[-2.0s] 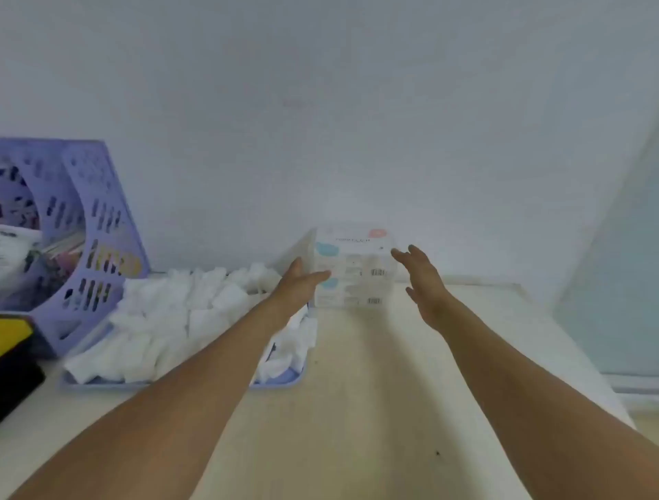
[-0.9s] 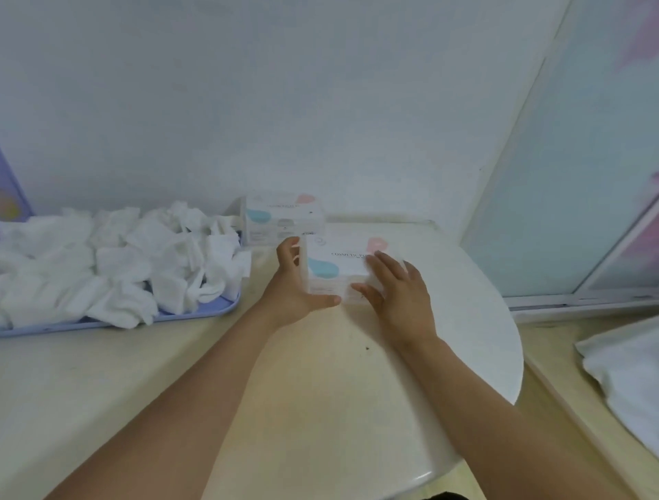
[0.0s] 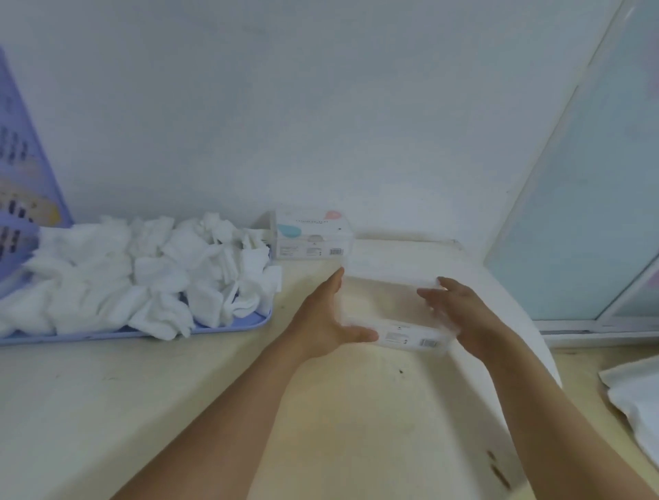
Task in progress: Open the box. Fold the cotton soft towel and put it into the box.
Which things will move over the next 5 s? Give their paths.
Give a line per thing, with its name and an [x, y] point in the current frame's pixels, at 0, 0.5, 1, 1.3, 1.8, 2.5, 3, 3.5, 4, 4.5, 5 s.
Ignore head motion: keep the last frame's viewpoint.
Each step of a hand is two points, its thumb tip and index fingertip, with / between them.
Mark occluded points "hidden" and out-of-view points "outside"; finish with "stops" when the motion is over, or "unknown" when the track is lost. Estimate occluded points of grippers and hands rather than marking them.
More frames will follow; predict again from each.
clear plastic box with hinged lid: [393, 313] [317, 312] stops
stack of white cotton pads: hidden [183, 302] [183, 302] [175, 302] [205, 282] [251, 251] [261, 267] [261, 260] [251, 260] [253, 263] [244, 259]
left hand: [381, 337]/[344, 268] [299, 298]/[284, 274] [202, 317]/[199, 290] [228, 324]/[212, 283] [247, 290]/[227, 254] [253, 260]/[252, 250] [273, 285]/[264, 268] [259, 273]/[249, 251] [259, 264]/[269, 249] stops
right hand: [420, 292]/[429, 282] [340, 251]/[343, 239] [244, 321]/[254, 253] [230, 311]/[235, 279] [258, 281]/[251, 277] [317, 239]/[298, 225] [307, 257]/[289, 259] [319, 247]/[311, 249] [295, 260]/[283, 257] [298, 263]/[281, 260] [284, 261]/[278, 256]

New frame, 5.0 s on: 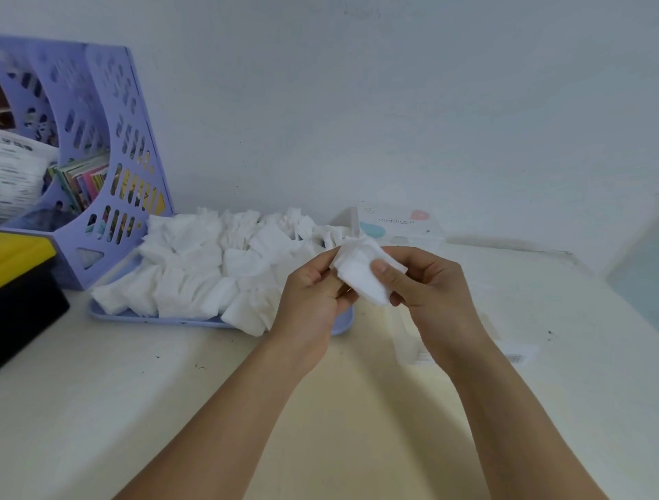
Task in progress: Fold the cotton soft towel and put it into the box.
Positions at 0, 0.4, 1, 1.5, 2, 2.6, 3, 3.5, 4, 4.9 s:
stack of white cotton pads: [366, 268] [372, 267] [377, 270] [367, 270] [376, 293] [379, 292] [380, 291] [375, 286] [368, 284] [351, 270]
left hand: [351, 270]/[363, 249] [350, 266]/[363, 245] [346, 270]/[361, 250] [390, 288]/[370, 249] [377, 307]/[377, 247] [379, 309]/[375, 283] [379, 295]/[379, 273] [379, 290]/[370, 264] [369, 297]/[360, 262] [364, 278]/[345, 231]
right hand: [380, 266]/[373, 260] [393, 263]/[390, 254] [401, 268]/[393, 242] [386, 273]/[379, 241] [392, 270]/[385, 284] [390, 278]/[384, 274] [393, 283]/[383, 278] [402, 273]/[382, 267] [397, 260]/[383, 273] [363, 289]/[375, 254]

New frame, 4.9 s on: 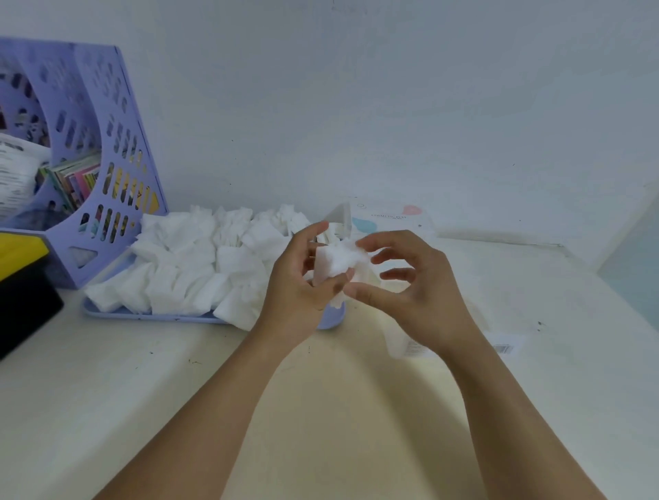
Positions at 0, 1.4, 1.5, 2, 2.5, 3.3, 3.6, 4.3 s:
stack of white cotton pads: [340, 264] [358, 276] [359, 275] [363, 272] [363, 282] [359, 293] [361, 299] [363, 294]
left hand: [352, 271]/[333, 225] [379, 282]/[363, 246] [377, 307]/[360, 232] [365, 273]/[366, 246] [347, 269]/[365, 253] [351, 276]/[370, 263] [352, 274]/[370, 266] [345, 265]/[368, 258]
right hand: [350, 282]/[362, 247] [371, 266]/[371, 265] [375, 262]/[369, 265] [378, 260]/[372, 263] [369, 277]/[365, 255] [374, 276]/[364, 271] [369, 283]/[358, 275] [365, 285]/[362, 263]

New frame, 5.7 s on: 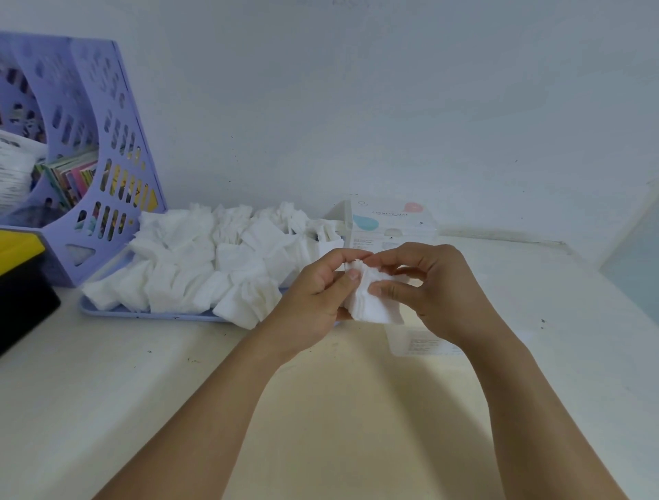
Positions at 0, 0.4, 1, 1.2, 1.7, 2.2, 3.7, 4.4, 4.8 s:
stack of white cotton pads: [373, 294] [370, 290] [361, 294] [364, 298] [394, 271] [482, 302] [489, 296] stops
stack of white cotton pads: [247, 302] [247, 302] [247, 302] [247, 302] [247, 302] [247, 302] [254, 296] [354, 280] [355, 293]
left hand: [355, 271]/[372, 258] [350, 266]/[369, 258] [343, 260]/[359, 264] [348, 261]/[364, 267] [369, 293]/[375, 217] [440, 309]/[419, 290] [220, 292]/[227, 276] [346, 242]/[374, 252] [355, 278]/[367, 268]
right hand: [370, 287]/[367, 266] [368, 283]/[365, 265] [368, 276]/[361, 271] [367, 279]/[361, 272] [382, 268]/[377, 255] [469, 299]/[504, 298] [232, 312]/[265, 292] [340, 285]/[357, 264] [363, 314]/[361, 273]

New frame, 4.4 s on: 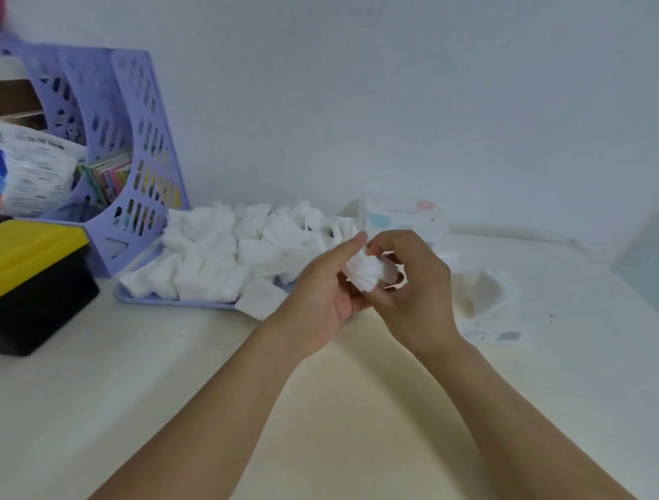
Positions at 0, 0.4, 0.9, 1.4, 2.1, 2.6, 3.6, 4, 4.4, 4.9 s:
stack of white cotton pads: [369, 271] [369, 284] [371, 282] [377, 266] [386, 277] [386, 278] [380, 276] [376, 277] [375, 278] [370, 286]
left hand: [363, 235]/[388, 245] [370, 269]/[381, 261] [383, 293]/[374, 254] [362, 272]/[363, 242] [366, 273]/[374, 260] [369, 272]/[380, 261] [368, 275]/[376, 265] [379, 274]/[375, 265] [375, 279]/[381, 272] [379, 282]/[389, 270]
right hand: [356, 275]/[372, 256] [377, 302]/[376, 265] [385, 280]/[381, 270] [405, 262]/[398, 255] [404, 269]/[395, 258] [397, 271]/[395, 264] [396, 269]/[397, 273] [385, 272]/[399, 280] [370, 302]/[371, 253] [361, 321]/[367, 261]

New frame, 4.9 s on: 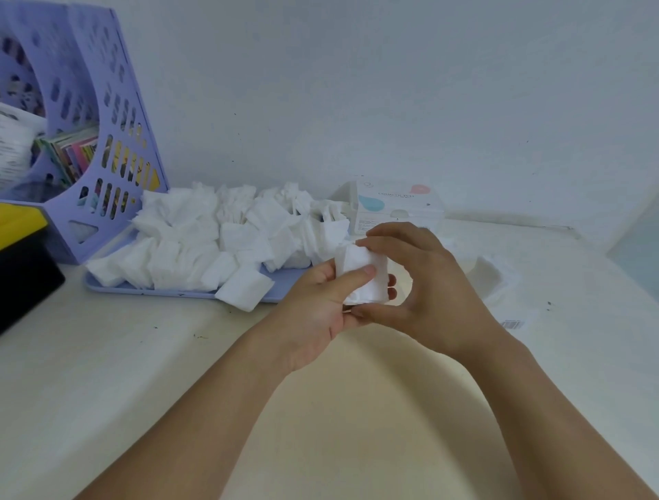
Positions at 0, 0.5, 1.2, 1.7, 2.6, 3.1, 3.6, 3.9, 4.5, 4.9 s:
stack of white cotton pads: [362, 273] [364, 266] [369, 271] [372, 276] [365, 274] [370, 279] [420, 264] [454, 275] [442, 295] [464, 296]
left hand: [372, 268]/[382, 256] [373, 274]/[383, 246] [349, 249]/[377, 247] [352, 261]/[373, 257] [343, 258]/[364, 252] [351, 263]/[382, 258] [399, 258]/[408, 249] [438, 274]/[432, 249] [440, 295]/[432, 284] [439, 294]/[430, 283]
right hand: [352, 311]/[359, 245] [358, 299]/[362, 245] [374, 271]/[374, 256] [379, 277]/[381, 265] [375, 275]/[374, 256] [373, 272]/[370, 253] [427, 252]/[459, 270] [457, 264]/[473, 250] [431, 282]/[443, 291] [468, 299]/[453, 296]

